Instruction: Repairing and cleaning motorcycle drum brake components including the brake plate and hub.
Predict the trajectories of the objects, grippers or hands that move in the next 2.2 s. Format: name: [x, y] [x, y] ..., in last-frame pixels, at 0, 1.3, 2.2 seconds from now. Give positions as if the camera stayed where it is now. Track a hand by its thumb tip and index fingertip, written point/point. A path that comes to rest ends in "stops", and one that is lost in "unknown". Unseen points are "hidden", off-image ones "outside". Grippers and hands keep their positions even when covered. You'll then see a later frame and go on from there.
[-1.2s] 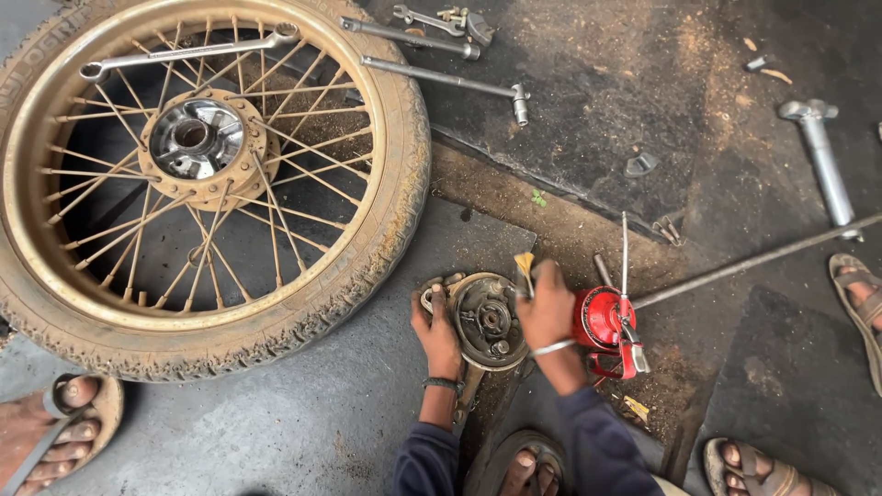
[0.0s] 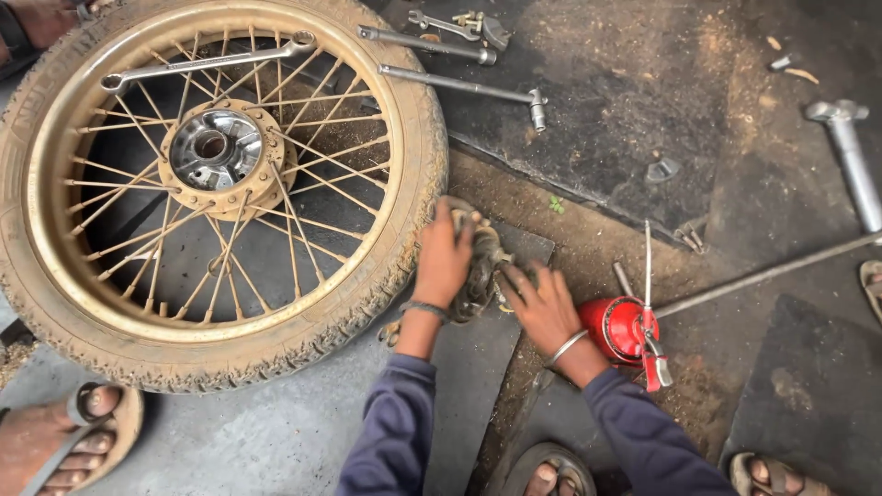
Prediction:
round metal drum brake plate: [471, 269] [489, 264] [490, 264]
left hand: [471, 220]/[462, 210] [500, 212]/[482, 193] [497, 211]/[480, 190]
right hand: [523, 299]/[500, 274] [546, 302]/[529, 272] [539, 299]/[535, 275]

